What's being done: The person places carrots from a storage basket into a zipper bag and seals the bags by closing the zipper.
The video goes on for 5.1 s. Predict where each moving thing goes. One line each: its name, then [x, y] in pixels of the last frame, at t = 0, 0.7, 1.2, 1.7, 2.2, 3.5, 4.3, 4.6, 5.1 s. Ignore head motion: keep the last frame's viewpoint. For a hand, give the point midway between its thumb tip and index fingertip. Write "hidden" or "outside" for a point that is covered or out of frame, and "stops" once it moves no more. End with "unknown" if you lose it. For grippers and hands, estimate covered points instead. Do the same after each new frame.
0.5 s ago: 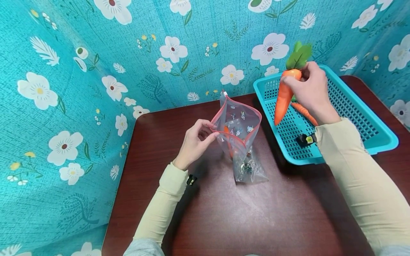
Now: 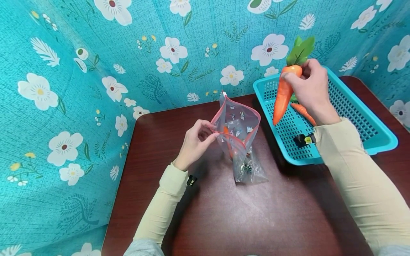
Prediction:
clear zipper bag with pink rim: [240, 139] [240, 139] [241, 139] [241, 139] [242, 140] [242, 141] [238, 139] [237, 139] [234, 130]
orange carrot with green leaves: [285, 90] [282, 89] [274, 89] [260, 94] [249, 104] [243, 114] [232, 138] [231, 137] [235, 136]
left hand: [219, 132] [220, 132] [221, 132] [222, 132] [222, 132] [222, 132] [220, 132] [217, 130] [208, 125]
right hand: [293, 70] [290, 70] [283, 68] [266, 75] [254, 88] [242, 98] [247, 107] [249, 110] [254, 91]

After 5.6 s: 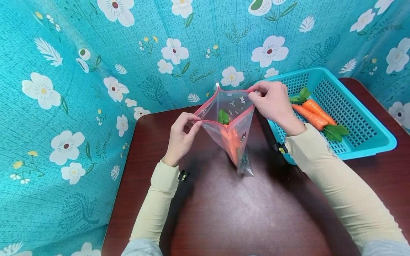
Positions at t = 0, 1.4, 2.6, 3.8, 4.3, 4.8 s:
orange carrot with green leaves: [231, 140] [223, 141] stops
left hand: [204, 122] [212, 129] stops
right hand: [255, 92] [257, 109] [266, 98] [298, 91] [308, 104] [311, 113]

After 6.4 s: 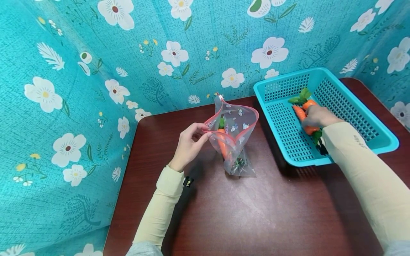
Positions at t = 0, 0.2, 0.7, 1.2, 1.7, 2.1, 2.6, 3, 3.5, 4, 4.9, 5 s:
orange carrot with green leaves: [307, 122] [306, 123] [302, 126] [301, 126] [300, 127] [300, 126] [300, 125] [299, 122] [298, 119] [296, 112] [283, 99] [281, 96]
right hand: [309, 125] [308, 124] [304, 127] [302, 128] [302, 128] [302, 128] [302, 128] [299, 124] [299, 115] [297, 106] [287, 90] [286, 88]

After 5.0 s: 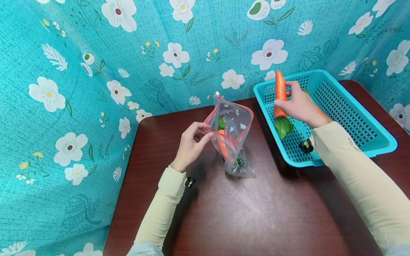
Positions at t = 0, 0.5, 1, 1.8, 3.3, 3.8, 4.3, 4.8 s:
orange carrot with green leaves: [281, 97] [273, 87] [270, 80] [253, 73] [226, 125] [222, 124] [222, 121] [232, 129]
left hand: [215, 132] [215, 131] [215, 131] [218, 128] [217, 127] [215, 126] [211, 121] [209, 120]
right hand: [285, 89] [276, 82] [274, 74] [257, 68] [241, 99] [247, 110] [247, 101] [250, 98]

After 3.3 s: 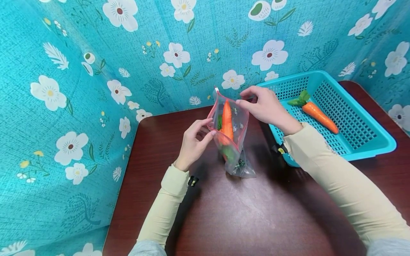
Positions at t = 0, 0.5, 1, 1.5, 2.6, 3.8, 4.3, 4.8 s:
orange carrot with green leaves: [227, 124] [223, 124] [223, 121] [233, 129] [229, 135] [226, 138] stops
left hand: [218, 127] [216, 126] [212, 121] [210, 120] [215, 125] [221, 131] stops
right hand: [242, 99] [248, 110] [248, 101] [251, 98] [252, 112] [297, 85] [313, 95] [316, 108]

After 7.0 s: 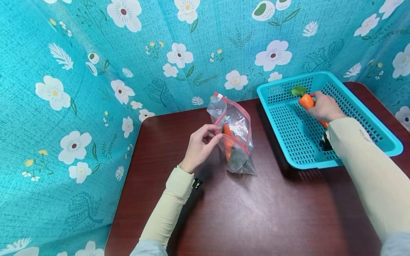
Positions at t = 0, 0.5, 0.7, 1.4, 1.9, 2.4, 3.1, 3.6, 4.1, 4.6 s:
orange carrot with green leaves: [313, 110] [312, 103] [307, 99] [296, 93] [281, 88] [263, 86] [242, 96] [234, 106] [228, 128] [232, 149]
right hand: [315, 102] [316, 94] [313, 89] [303, 80] [287, 75] [268, 73] [246, 84] [237, 95] [231, 106] [238, 110]

